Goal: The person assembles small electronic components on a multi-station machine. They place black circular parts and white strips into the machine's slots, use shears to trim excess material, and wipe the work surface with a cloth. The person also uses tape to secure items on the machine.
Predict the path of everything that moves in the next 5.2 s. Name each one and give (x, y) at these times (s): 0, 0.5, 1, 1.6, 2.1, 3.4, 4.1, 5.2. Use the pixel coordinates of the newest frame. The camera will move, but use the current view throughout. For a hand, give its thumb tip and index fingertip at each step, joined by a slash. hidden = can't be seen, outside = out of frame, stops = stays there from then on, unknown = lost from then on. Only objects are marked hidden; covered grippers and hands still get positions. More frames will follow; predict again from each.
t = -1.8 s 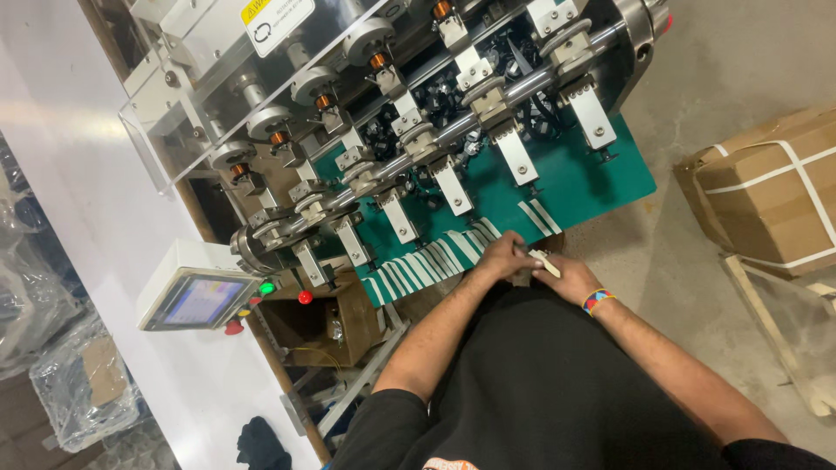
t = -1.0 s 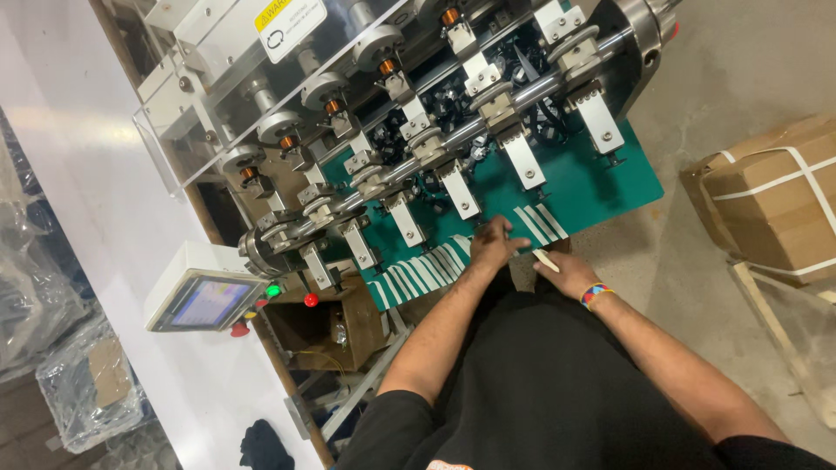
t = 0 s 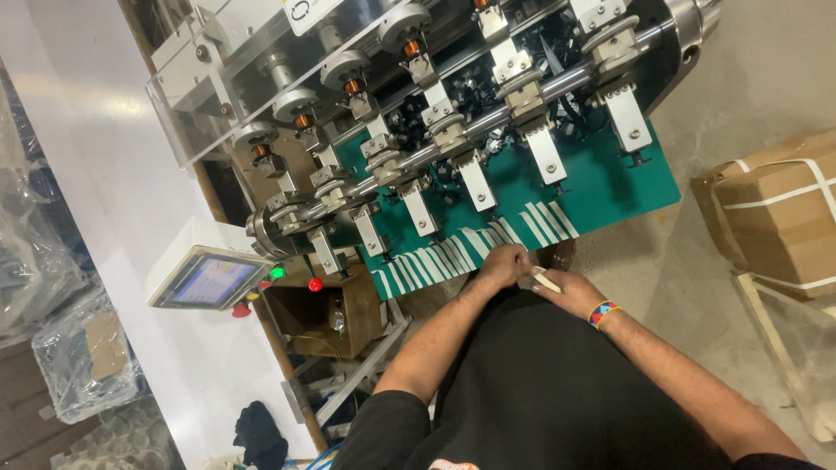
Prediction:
roll of masking tape: (546, 281) (556, 264) (570, 263) (569, 268) (549, 273) (492, 248) (400, 218) (400, 218)
white tape strip: hidden hidden hidden hidden (534, 256) (513, 232) stops
left hand: (539, 263)/(528, 253) (555, 268)/(551, 241) (552, 264)/(548, 251) (558, 274)/(548, 247) (527, 232)/(516, 229) (457, 343)/(460, 345) (427, 311)/(430, 321) (299, 242)/(328, 244)
right hand: (526, 282)/(535, 277) (542, 274)/(543, 258) (551, 282)/(554, 262) (555, 283)/(556, 264) (540, 264)/(534, 281) (495, 274)/(481, 263) (536, 265)/(545, 256) (625, 128)/(616, 107)

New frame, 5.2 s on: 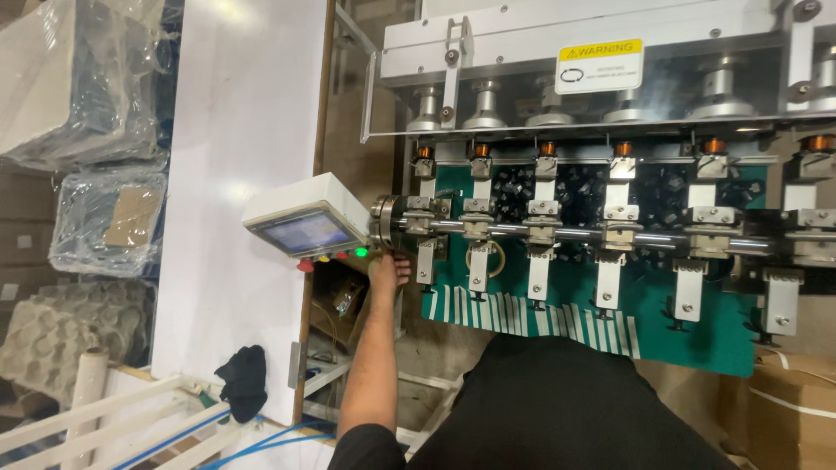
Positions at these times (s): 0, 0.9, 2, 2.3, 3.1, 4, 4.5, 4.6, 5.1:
black-handled shears: hidden hidden hidden (685, 257) (705, 259) (566, 327) (559, 321) stops
left hand: (386, 233)/(408, 247) (387, 242)/(399, 259) (364, 274)/(404, 261) (497, 364)/(486, 378) (481, 364)/(482, 376) (437, 364)/(436, 374) (447, 337)/(449, 348) (449, 337)/(451, 349) (449, 332)/(446, 339)
right hand: (729, 290)/(729, 268) (687, 251)/(689, 243) (785, 277)/(789, 277) (661, 268)/(674, 245) (671, 252)/(700, 247) (566, 340)/(575, 329) (560, 339)/(570, 330) (559, 338)/(568, 328) (557, 330)/(574, 312)

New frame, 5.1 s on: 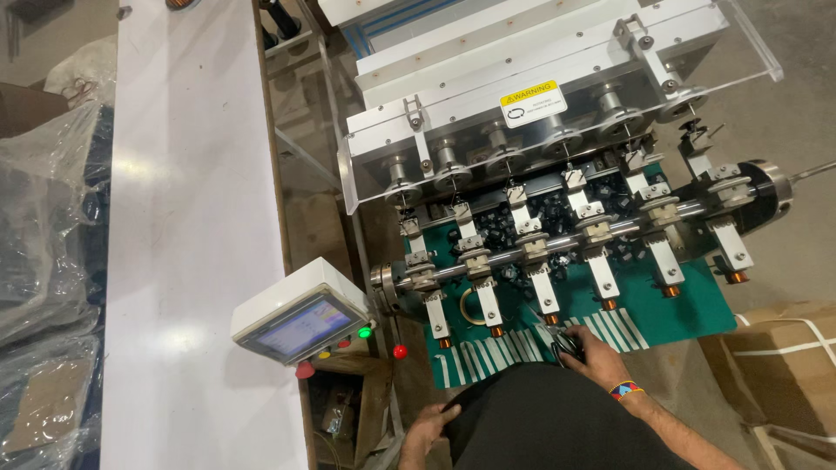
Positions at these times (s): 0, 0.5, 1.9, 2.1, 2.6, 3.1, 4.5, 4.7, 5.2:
black-handled shears: (562, 341) (556, 345) (829, 214) (778, 170) (759, 174) (823, 219) (700, 214) (629, 207) (675, 242)
left hand: (460, 399)/(458, 411) (469, 408)/(472, 418) (685, 249)/(670, 251) (699, 167)/(681, 172) (663, 149)/(651, 151) (689, 176)/(687, 166) (615, 180)/(599, 183) (551, 193)/(537, 202) (569, 198)/(565, 200)
right hand: (561, 352)/(568, 330) (555, 356)/(560, 335) outside/(822, 184) (804, 187)/(780, 148) (778, 174)/(760, 156) outside/(815, 202) (732, 228)/(690, 193) (649, 224)/(625, 185) (694, 251)/(662, 222)

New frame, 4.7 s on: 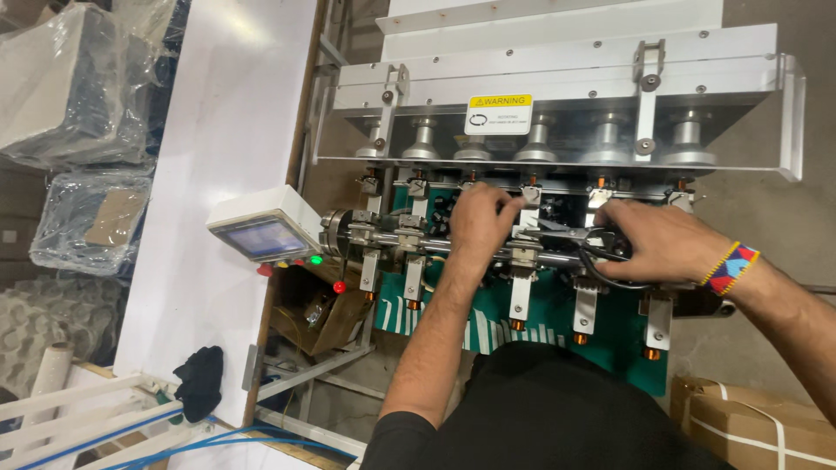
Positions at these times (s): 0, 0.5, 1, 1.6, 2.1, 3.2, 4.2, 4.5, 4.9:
black-handled shears: (590, 243) (615, 296) (556, 251) (540, 259) (525, 262) (451, 281) (548, 376) (614, 329) hidden
left hand: (522, 199)/(508, 202) (537, 210)/(533, 211) (472, 191)/(465, 194) (466, 201)/(464, 198) (465, 200)/(461, 197) (426, 204)/(426, 199) (397, 199)/(394, 200) (410, 195)/(408, 196) (473, 203)/(460, 201)
right hand: (597, 267)/(602, 218) (624, 313)/(615, 272) (562, 277)/(570, 228) (543, 278)/(545, 242) (529, 289)/(535, 246) (452, 296)/(465, 262) (548, 382)/(554, 366) (604, 339)/(628, 332) (603, 267)/(623, 251)

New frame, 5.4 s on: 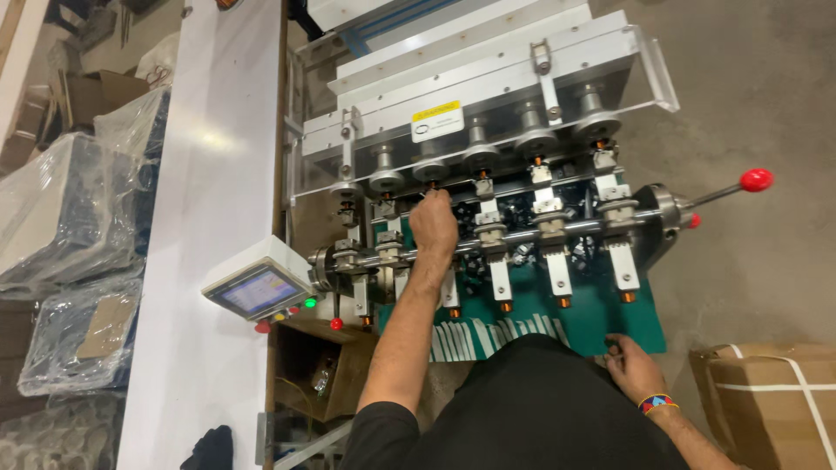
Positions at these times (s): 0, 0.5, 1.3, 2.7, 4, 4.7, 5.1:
black bobbin wound with copper wire: (627, 296) (627, 296) (626, 306) (488, 336) (501, 352) (485, 357) (514, 358)
white tape strip wrap: hidden hidden hidden (546, 340) (522, 377) (495, 358) (520, 356)
left hand: (443, 202)/(446, 201) (615, 274)/(628, 267) (612, 340)/(608, 333) (497, 343)/(498, 322) (505, 364)/(505, 338) (480, 353)/(499, 344) (517, 364)/(506, 311)
right hand: (604, 352)/(608, 330) (642, 341)/(641, 331) (630, 290)/(616, 304) (501, 367)/(506, 377) (519, 353)/(520, 331) (509, 353)/(508, 344) (524, 373)/(524, 347)

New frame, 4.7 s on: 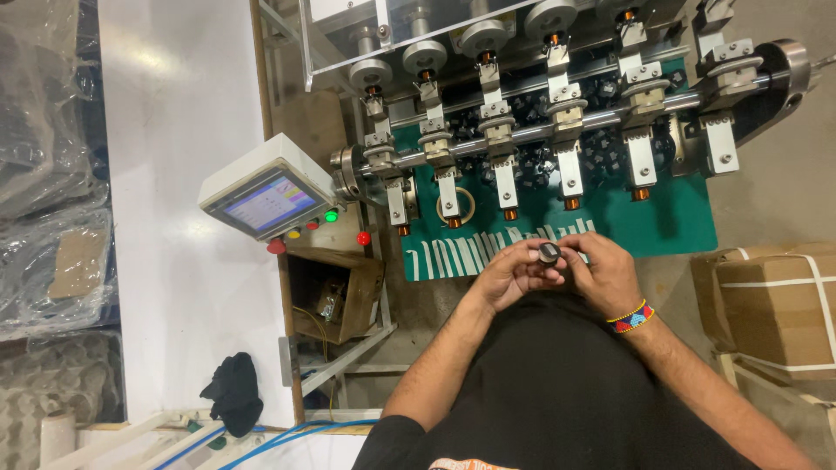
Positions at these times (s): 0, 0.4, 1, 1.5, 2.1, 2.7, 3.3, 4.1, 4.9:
black bobbin wound with copper wire: (550, 253) (577, 253) (655, 218) (657, 215) stops
black bobbin wound with copper wire: (641, 195) (641, 195) (641, 195) (641, 195) (577, 256) (554, 263) (547, 234) (569, 242) (563, 252)
white tape strip wrap: (551, 257) (579, 253) (655, 218) (657, 215) stops
white tape strip wrap: hidden hidden (595, 238) (595, 238) (595, 238) (595, 238) (595, 238) (581, 270) (559, 253)
left hand: (534, 252)/(552, 243) (573, 262)/(558, 208) (613, 186)/(643, 155) (602, 214)/(595, 221) (569, 272)/(575, 242) (548, 268)/(550, 248) (544, 245)/(537, 229) (563, 259)/(566, 226) (552, 253)/(564, 234)
right hand: (568, 250)/(566, 241) (586, 269)/(583, 243) (641, 221)/(652, 202) (636, 203)/(618, 199) (583, 240)/(593, 271) (571, 241)/(573, 246) (593, 248)/(598, 226) (568, 242)/(565, 224) (577, 241)/(574, 229)

